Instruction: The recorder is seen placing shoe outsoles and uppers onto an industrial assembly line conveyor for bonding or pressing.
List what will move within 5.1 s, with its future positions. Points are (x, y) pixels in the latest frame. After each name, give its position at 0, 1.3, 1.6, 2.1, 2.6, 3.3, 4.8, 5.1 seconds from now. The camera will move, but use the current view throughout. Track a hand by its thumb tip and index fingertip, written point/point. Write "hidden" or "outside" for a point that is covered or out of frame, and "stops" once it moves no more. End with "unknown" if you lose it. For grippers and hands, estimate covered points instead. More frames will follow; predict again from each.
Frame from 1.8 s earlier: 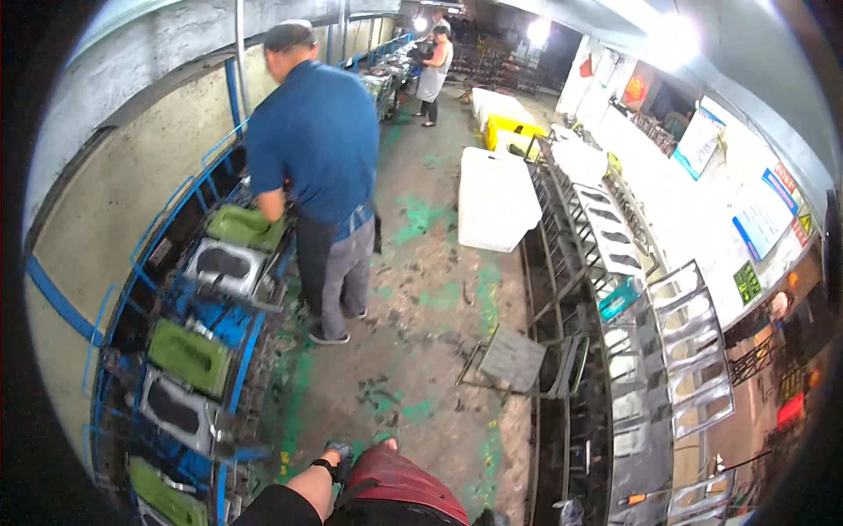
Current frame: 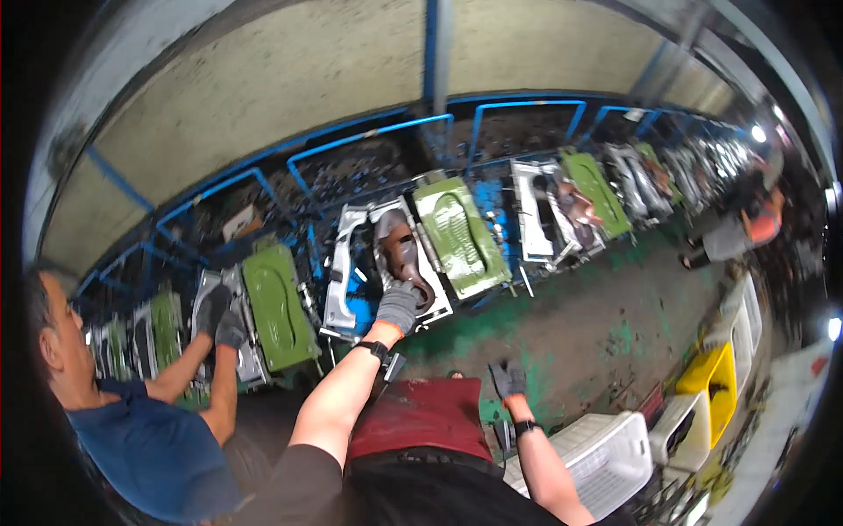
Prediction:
brown sandal upper with black insole: (402, 256) (401, 200) (376, 239) (389, 226) (399, 192) (393, 228) (386, 215) (389, 227)
silver hinged mold frame: (379, 270) (379, 270) (379, 270) (379, 270) (379, 270) (404, 252) (397, 248) (394, 235)
left hand: (419, 301)/(420, 295) (377, 280)/(371, 281) (367, 273)/(363, 283) (378, 232)/(375, 241) (397, 300)/(389, 294) (406, 322)/(381, 294) (408, 222)/(392, 206) (420, 222)/(396, 204)
right hand: (491, 369)/(499, 370) (384, 307)/(376, 304) (392, 268)/(402, 272) (417, 260)/(423, 260) (378, 264)/(375, 262) (412, 282)/(391, 249) (422, 348)/(421, 322) (424, 350)/(434, 316)

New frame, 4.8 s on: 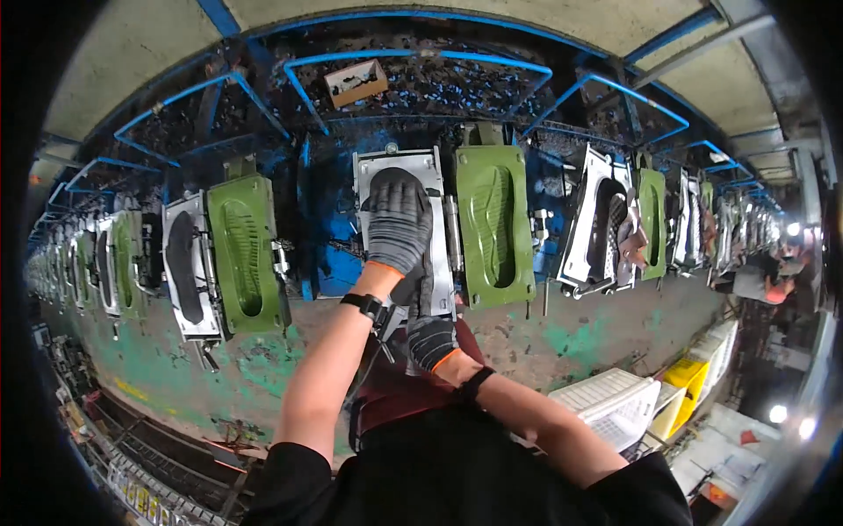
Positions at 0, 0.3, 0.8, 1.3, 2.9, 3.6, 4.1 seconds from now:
brown sandal upper with black insole: (400, 230) (401, 227) (420, 226) (404, 240) (442, 234) stops
brown sandal upper with black insole: (631, 241) (631, 241) (631, 241) (631, 241) (617, 234) (641, 210) (636, 178)
silver hinged mold frame: (403, 237) (405, 236) (412, 235) (406, 245) (445, 235) stops
left hand: (425, 217)/(410, 190) (438, 217)/(415, 184) (446, 233)/(427, 192) (439, 219)/(413, 191) (443, 314)/(438, 303) (635, 232)/(631, 218) (600, 215)/(591, 212)
right hand: (404, 338)/(408, 309) (405, 349)/(423, 312) (409, 343)/(421, 297) (432, 352)/(421, 343) (622, 270)/(631, 257) (636, 238)/(631, 240) (639, 205)/(637, 207)

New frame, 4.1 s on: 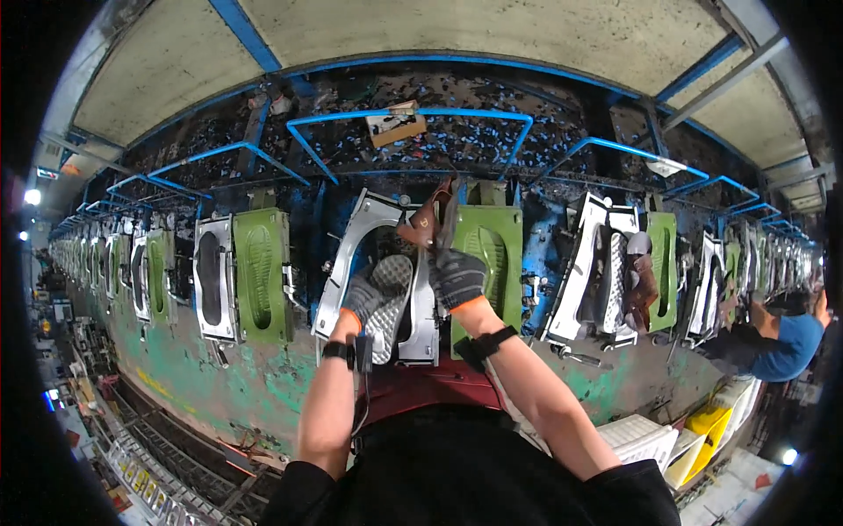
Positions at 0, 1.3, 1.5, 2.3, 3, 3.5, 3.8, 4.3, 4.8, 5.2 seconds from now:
brown sandal upper with black insole: (435, 221) (408, 277) (392, 283) (401, 279) (404, 279) stops
silver hinged mold frame: (382, 279) (382, 279) (382, 279) (403, 283) (404, 288) (406, 284) (405, 287) (404, 286) (414, 286) (401, 282)
left hand: (404, 268)/(411, 263) (392, 290)/(384, 277) (373, 313)/(368, 297) (388, 340)/(385, 316) (419, 267)/(414, 240) (431, 285)/(423, 238) (439, 269)/(425, 228) (443, 282)/(428, 241) (362, 298)/(372, 293) (476, 320)/(471, 303)
right hand: (445, 257)/(451, 260) (418, 305)/(422, 298) (359, 289)/(353, 278) (404, 322)/(397, 286) (383, 382)/(403, 332) (389, 383)/(404, 333) (392, 378)/(409, 334) (401, 396)/(407, 380) (425, 386)/(411, 370) (508, 370)/(515, 362)

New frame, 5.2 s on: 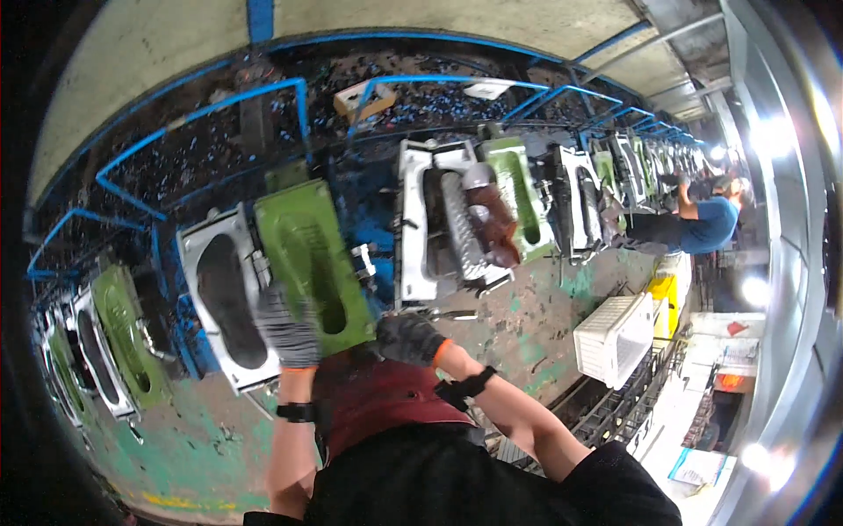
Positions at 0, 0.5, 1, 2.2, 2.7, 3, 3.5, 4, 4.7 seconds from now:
brown sandal upper with black insole: (491, 217) (513, 212) (521, 163) (471, 205) (474, 211) (481, 218) (490, 209) (497, 206) (506, 211)
silver hinged mold frame: (441, 221) (441, 221) (441, 221) (441, 221) (441, 221) (442, 222) (490, 214) (502, 208) (495, 212)
left hand: (325, 306)/(313, 289) (510, 275)/(511, 269) (428, 216)/(411, 207) (441, 197)/(426, 184) (458, 269)/(446, 261) (430, 311)/(386, 279) (480, 284)/(450, 258) (485, 199)/(473, 175) (440, 173)/(421, 175)
right hand: (379, 345)/(385, 334) (505, 263)/(504, 256) (501, 211)/(500, 213) (485, 228)/(485, 220) (461, 237)/(445, 232) (462, 241)/(447, 231) (473, 261)/(470, 222) (494, 313)/(487, 272) (492, 307)/(484, 301)

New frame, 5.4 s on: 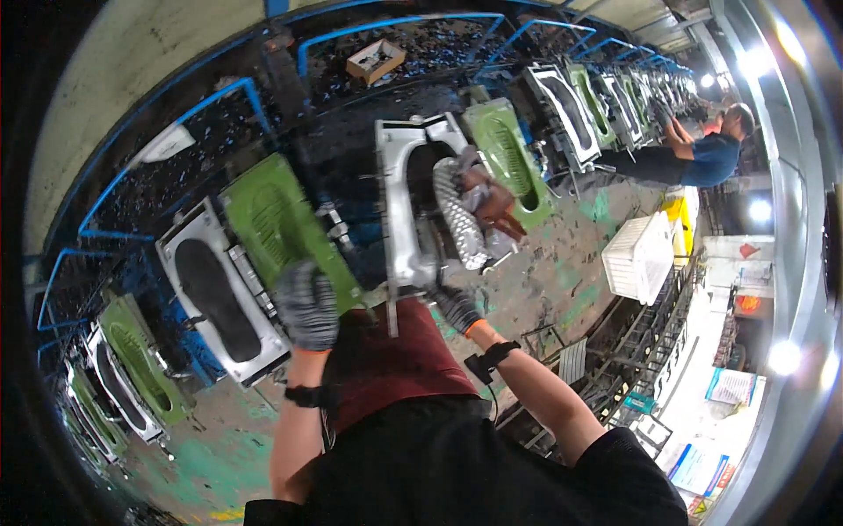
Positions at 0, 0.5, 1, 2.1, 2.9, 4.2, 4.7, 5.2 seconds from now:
brown sandal upper with black insole: (490, 201) (474, 185) (432, 150) (431, 189) (436, 209) (453, 189) (453, 189) (463, 192)
silver hinged mold frame: (424, 204) (424, 204) (424, 204) (424, 204) (406, 217) (449, 198) (444, 198) (435, 202)
silver quilted foot-shaped insert: (458, 214) (458, 214) (430, 248) hidden hidden hidden hidden hidden
left hand: (311, 289)/(300, 275) (496, 225)/(491, 217) (419, 235)/(400, 223) (399, 173)/(393, 170) (406, 287)/(366, 276) (447, 179)/(436, 153) (461, 186)/(444, 153) (440, 165)/(415, 154)
right hand: (425, 296)/(425, 297) (493, 223)/(494, 217) (435, 207)/(434, 206) (445, 204)/(446, 192) (422, 215)/(411, 211) (473, 301)/(462, 249) (478, 304)/(460, 264) (483, 296)/(468, 287)

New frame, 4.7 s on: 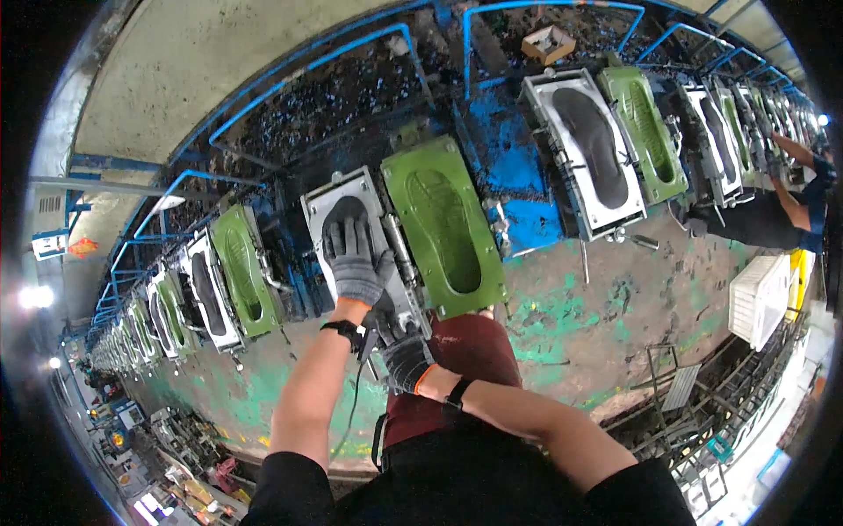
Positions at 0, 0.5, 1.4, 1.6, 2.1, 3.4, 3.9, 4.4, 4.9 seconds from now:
silver hinged mold frame: (365, 263) (383, 258) (359, 260) (359, 260) hidden hidden hidden hidden hidden
left hand: (388, 253)/(363, 216) (344, 234)/(336, 216) (381, 253)/(365, 224) (383, 248)/(366, 221) (638, 300)/(629, 292) (779, 278)/(777, 277) (802, 224)/(800, 222) (811, 172)/(809, 170) (810, 153)/(808, 149)
right hand: (384, 372)/(379, 329) (427, 363)/(421, 346) (476, 366)/(479, 353) (547, 365)/(555, 354) (645, 374)/(644, 372) (780, 341)/(780, 338) (788, 293)/(786, 296) (804, 217)/(802, 220) (805, 144)/(804, 141)

